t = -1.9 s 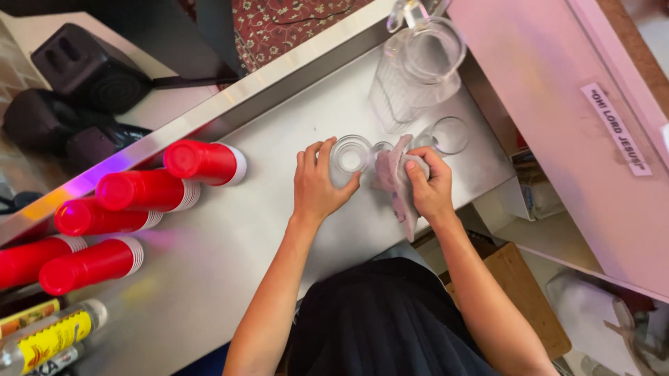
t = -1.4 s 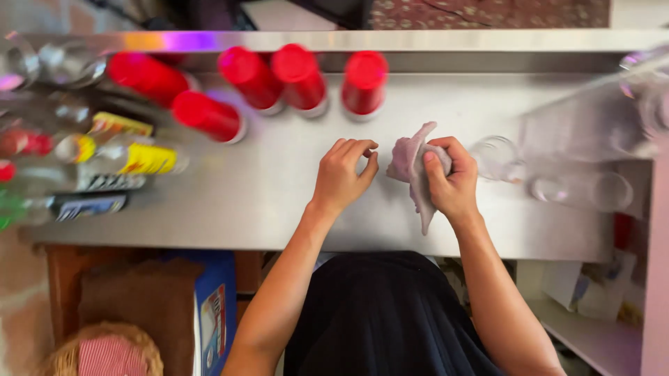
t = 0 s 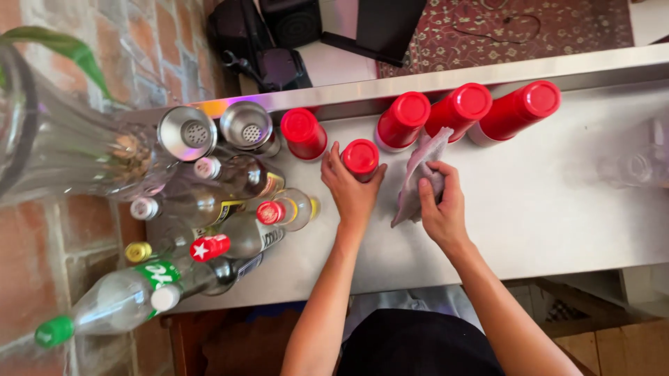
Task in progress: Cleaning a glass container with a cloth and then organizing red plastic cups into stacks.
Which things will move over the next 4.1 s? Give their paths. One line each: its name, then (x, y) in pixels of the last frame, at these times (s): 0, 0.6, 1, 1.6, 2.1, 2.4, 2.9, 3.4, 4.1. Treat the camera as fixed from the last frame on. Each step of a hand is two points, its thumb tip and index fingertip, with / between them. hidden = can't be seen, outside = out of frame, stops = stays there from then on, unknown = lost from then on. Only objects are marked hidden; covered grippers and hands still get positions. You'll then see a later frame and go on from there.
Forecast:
grey cleaning cloth: (420, 178) (442, 167) (442, 167) (442, 167) (442, 167) (442, 167) (442, 167) (425, 169) (378, 220)
red plastic cup: (361, 160) (389, 185) (464, 186) (531, 173) (519, 181) (515, 183) (449, 191) (385, 206) (366, 195)
red plastic cup: hidden hidden hidden (545, 180) (557, 165) (567, 144) stops
left hand: (384, 166)/(334, 143) (409, 194)/(369, 173) (468, 192)/(440, 172) (551, 175)/(506, 157) (536, 192)/(500, 168) (528, 176)/(470, 170) (449, 184)/(420, 184) (364, 200)/(356, 192) (357, 191)/(341, 181)
right hand: (423, 180)/(431, 165) (440, 182)/(431, 190) (519, 180)/(500, 179) (628, 170)/(606, 175) (625, 169)/(619, 163) (607, 176)/(597, 163) (576, 175)/(575, 165) (447, 194)/(440, 171) (410, 196)/(401, 185)

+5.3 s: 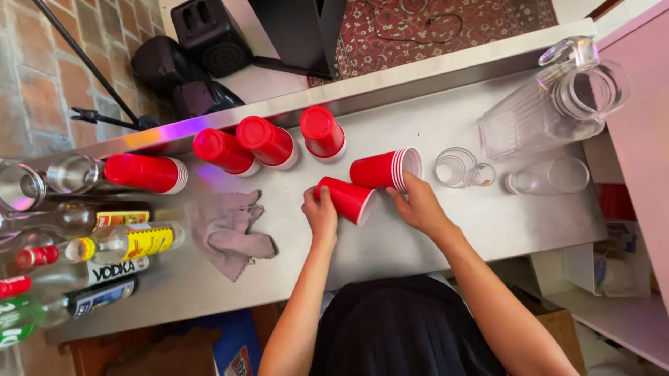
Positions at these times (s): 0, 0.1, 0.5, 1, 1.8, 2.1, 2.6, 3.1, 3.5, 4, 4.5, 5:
red plastic cup: (346, 200) (344, 200) (322, 208) (317, 203) (318, 224) (301, 222) (290, 225) (310, 213) (330, 203) (320, 207) (296, 211) (262, 209)
red plastic cup: hidden hidden hidden hidden hidden hidden (304, 210) (351, 207) (344, 163) stops
red plastic cup: (383, 170) (382, 169) (371, 172) (366, 172) hidden hidden hidden hidden hidden hidden (333, 214) (319, 206)
left hand: (323, 186)/(322, 186) (315, 187)/(316, 187) (293, 204)/(288, 209) (289, 197)/(288, 197) (319, 237)/(305, 204) (301, 247)/(276, 199) (282, 251)/(257, 201) (293, 245)/(283, 194) (342, 210)/(306, 176) (294, 202)/(294, 196) (259, 211)/(263, 203) (260, 221)/(227, 204)
right hand: (389, 189)/(388, 178) (391, 188)/(402, 184) (385, 185)/(395, 180) (374, 188)/(384, 183) (338, 209)/(328, 209) (307, 218)/(298, 218) (326, 208)/(324, 199) (371, 192)/(365, 185) (374, 199)/(371, 173) (346, 216)/(347, 181) (323, 241)/(322, 190) (304, 237)/(336, 213)

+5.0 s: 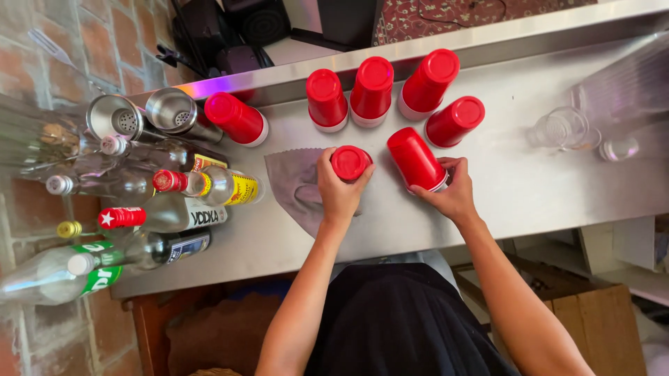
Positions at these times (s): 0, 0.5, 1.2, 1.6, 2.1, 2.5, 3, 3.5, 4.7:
grey cleaning cloth: (298, 188) (298, 188) (298, 188) (298, 188) (298, 188) (298, 188) (303, 175) (270, 193) (302, 208)
red plastic cup: (349, 164) (354, 153) (354, 153) (354, 153) (354, 153) (354, 153) (354, 153) (354, 153) (365, 155)
red plastic cup: hidden hidden hidden hidden (403, 151) (392, 161) (397, 152) (397, 152) (413, 151)
red plastic cup: (416, 160) (423, 178) (473, 159) (475, 155) (482, 133) (441, 157) stops
left hand: (374, 167)/(337, 148) (409, 215)/(388, 162) (464, 199)/(438, 148) (473, 190)/(438, 144) (424, 172)/(386, 155) (416, 183)/(375, 158) (329, 194)/(319, 174) (270, 222)/(264, 198) (384, 166)/(370, 136)
right hand: (412, 188)/(443, 164) (402, 204)/(413, 170) (456, 178)/(462, 146) (462, 174)/(468, 142) (462, 156)/(474, 123) (432, 178)/(467, 133) (419, 183)/(434, 174) (309, 216)/(286, 201) (416, 165)/(416, 141)

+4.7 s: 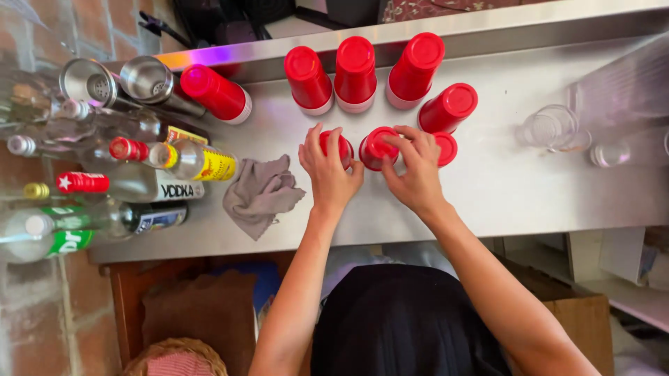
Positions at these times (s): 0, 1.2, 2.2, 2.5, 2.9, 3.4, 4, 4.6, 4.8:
red plastic cup: (334, 149) (343, 149) (343, 149) (343, 149) (343, 149) (343, 149) (319, 154) (318, 166) (313, 170)
red plastic cup: (447, 109) (479, 122) (488, 107) (489, 111) (480, 130) (454, 140) stops
red plastic cup: (379, 147) (365, 155) stops
red plastic cup: hidden hidden hidden hidden (413, 99) (420, 111) (392, 121) (334, 144) (334, 149)
left hand: (353, 162)/(339, 129) (470, 158)/(457, 103) (463, 141)/(459, 128) (455, 144)/(454, 137) (415, 110)/(409, 113) (388, 115)/(395, 110) (348, 172)/(309, 122) (339, 188)/(310, 139) (339, 196)/(301, 132)
right hand: (384, 162)/(384, 138) (501, 128)/(535, 81) (508, 113)/(546, 83) (516, 119)/(548, 92) (488, 140)/(527, 107) (451, 151)/(496, 100) (392, 137)/(436, 90) (325, 170)/(335, 116) (329, 176)/(349, 115)

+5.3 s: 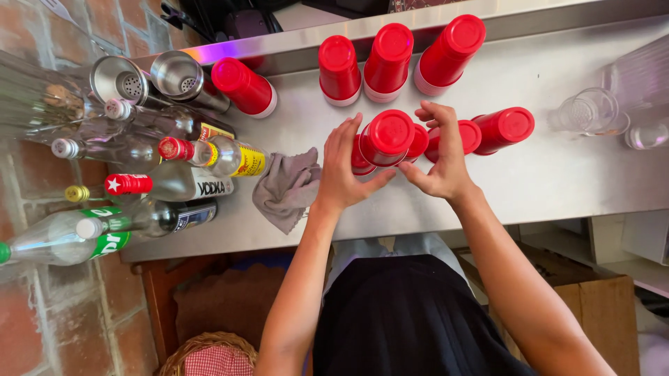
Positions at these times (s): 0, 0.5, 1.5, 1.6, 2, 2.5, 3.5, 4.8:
red plastic cup: (452, 51) (452, 51) (452, 51) (452, 51) (462, 60) (525, 30) (499, 123) (484, 133)
red plastic cup: hidden hidden hidden hidden hidden hidden (500, 76) (472, 49)
left hand: (395, 174)/(357, 115) (418, 151)/(393, 108) (499, 67)/(465, 42) (477, 76)/(451, 54) (473, 88)/(444, 57) (506, 76)/(467, 28) (453, 135)/(450, 109) (465, 76)/(444, 38)
right hand: (399, 168)/(424, 104) (448, 152)/(467, 94) (505, 67)/(526, 6) (472, 65)/outside (484, 64)/(492, 9) (547, 44)/outside (517, 150)/(549, 82) (480, 73)/(459, 26)

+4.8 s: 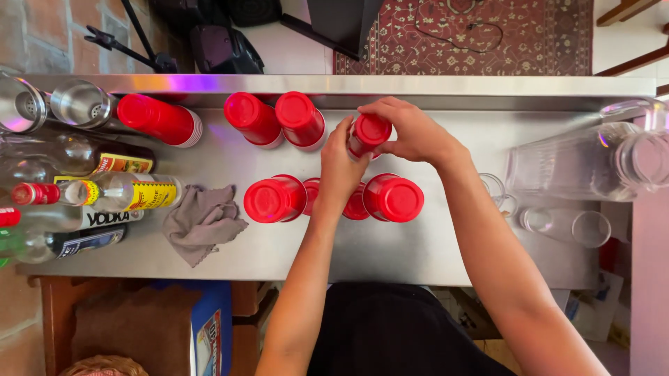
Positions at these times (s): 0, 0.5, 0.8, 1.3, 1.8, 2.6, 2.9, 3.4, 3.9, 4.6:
red plastic cup: (403, 201) (403, 201) (403, 201) (403, 201) (403, 201) (403, 201) (403, 201) (403, 201) (403, 201) (414, 186)
red plastic cup: (369, 134) (369, 129) (368, 131) (369, 132) (374, 168) (341, 210) (339, 202) (338, 199) (335, 192) (335, 192)
left hand: (370, 153)/(351, 115) (378, 151)/(354, 109) (383, 153)/(350, 105) (385, 158)/(348, 106) (393, 209)/(346, 148) (298, 228)/(281, 198) (303, 228)/(285, 195) (301, 222)/(278, 190) (352, 235)/(362, 222) (400, 224)/(416, 192)
right hand: (376, 156)/(360, 110) (378, 149)/(360, 104) (378, 154)/(364, 102) (380, 167)/(377, 99) (388, 232)/(386, 163) (327, 258)/(327, 214) (331, 242)/(330, 193) (333, 242)/(328, 192) (414, 224)/(403, 188) (418, 233)/(422, 192)

